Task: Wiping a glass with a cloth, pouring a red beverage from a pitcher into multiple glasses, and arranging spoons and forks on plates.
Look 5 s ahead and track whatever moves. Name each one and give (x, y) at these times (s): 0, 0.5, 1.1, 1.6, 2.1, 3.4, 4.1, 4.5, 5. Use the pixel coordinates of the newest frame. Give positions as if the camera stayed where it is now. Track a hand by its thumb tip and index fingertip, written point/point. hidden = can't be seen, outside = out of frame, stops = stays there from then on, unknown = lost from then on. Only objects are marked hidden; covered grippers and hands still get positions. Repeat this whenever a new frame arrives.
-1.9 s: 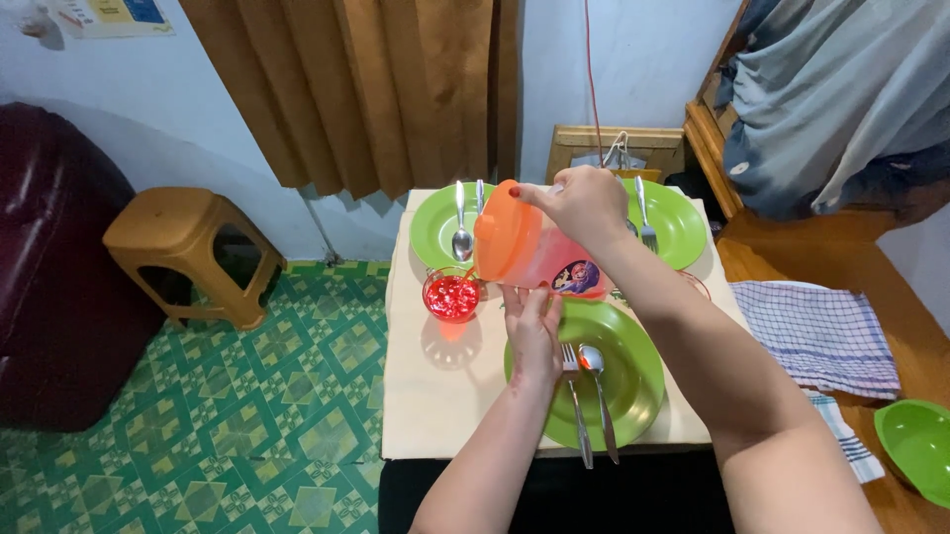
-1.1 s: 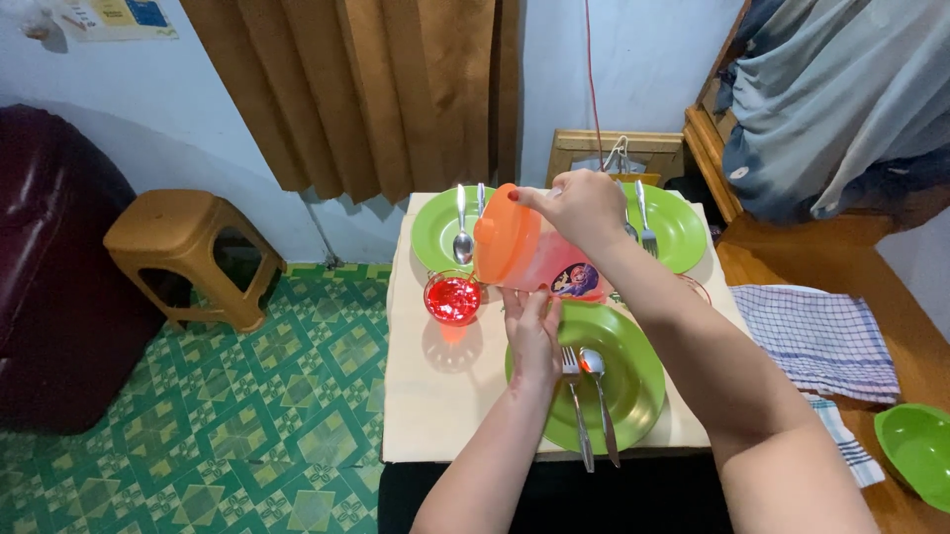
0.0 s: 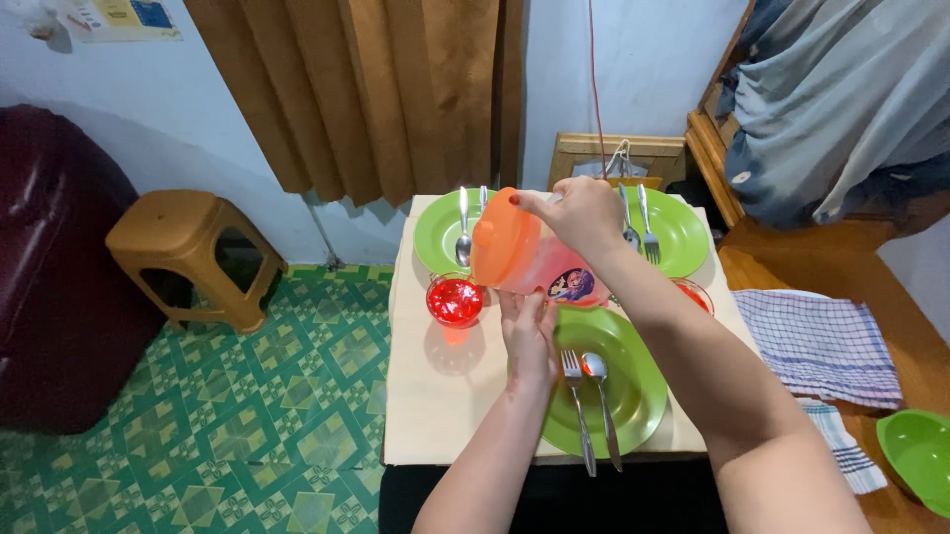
pitcher with orange lid: (536, 255) (550, 228) (627, 247) (797, 256) outside outside outside stops
left hand: (541, 286)/(498, 272) (548, 259)/(499, 245) (622, 283)/(570, 247) (799, 284)/(744, 239) outside (924, 309)/(903, 329) (677, 192)/(670, 203) (595, 173)/(573, 205) (596, 170)/(578, 203)
right hand: (515, 196)/(562, 225) (579, 171)/(613, 214) (701, 208)/(713, 261) (910, 241)/(883, 287) outside outside (766, 255)/(768, 246) (690, 249)/(695, 240) (682, 249)/(696, 243)

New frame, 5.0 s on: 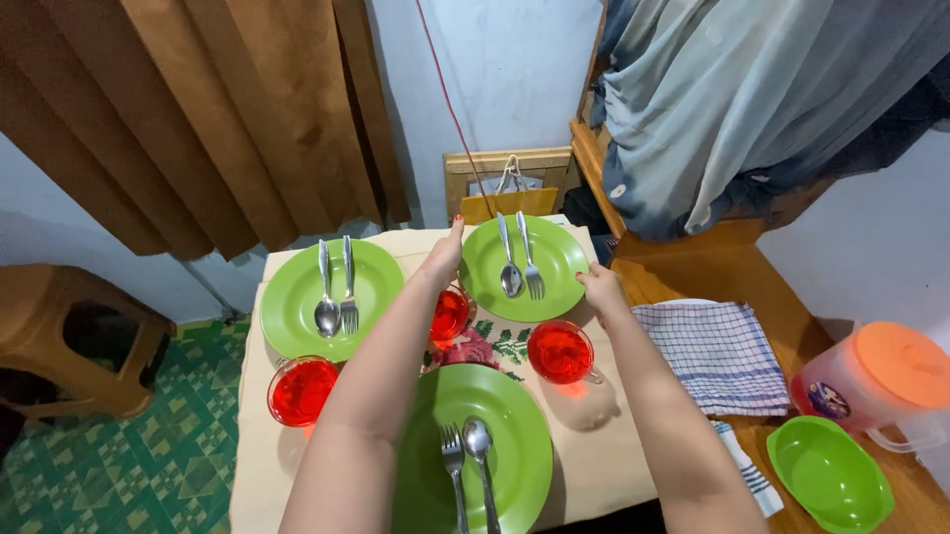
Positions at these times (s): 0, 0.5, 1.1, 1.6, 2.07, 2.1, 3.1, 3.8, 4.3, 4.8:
left hand: (462, 215)/(456, 246) (458, 214)/(453, 244) (374, 193)/(376, 223) (256, 245)/(277, 275) (252, 265)/(277, 297) (250, 265)/(275, 297) (277, 243)/(278, 258) (370, 324)/(391, 316) (387, 301)/(415, 301) (379, 297)/(409, 302)
right hand: (574, 279)/(588, 268) (571, 277)/(594, 264) (515, 237)/(543, 209) (404, 229)/(415, 232) (381, 249)/(413, 247) (380, 250)/(413, 247) (396, 236)/(423, 223) (489, 293)/(484, 286) (476, 290)/(470, 299) (470, 292)/(464, 298)

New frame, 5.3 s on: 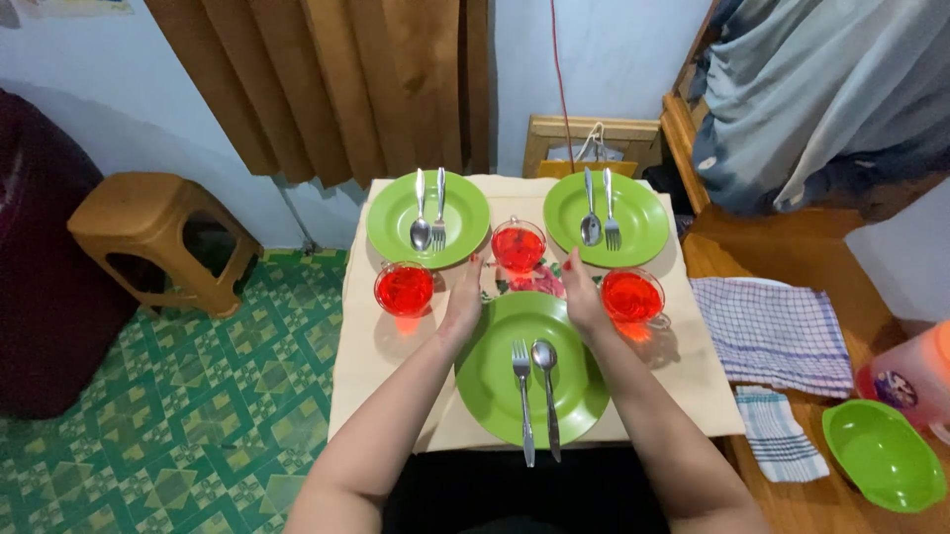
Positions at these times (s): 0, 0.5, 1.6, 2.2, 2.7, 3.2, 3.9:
left hand: (478, 256)/(483, 259) (444, 344)/(453, 328) (450, 339)/(458, 319) (447, 348)/(440, 323) (453, 368)/(439, 339) (444, 371)/(432, 343) (446, 386)/(433, 355)
right hand: (561, 260)/(572, 247) (584, 340)/(600, 315) (599, 344)/(605, 322) (616, 362)/(608, 334) (603, 379)/(609, 348) (608, 383)/(625, 353) (610, 388)/(626, 360)

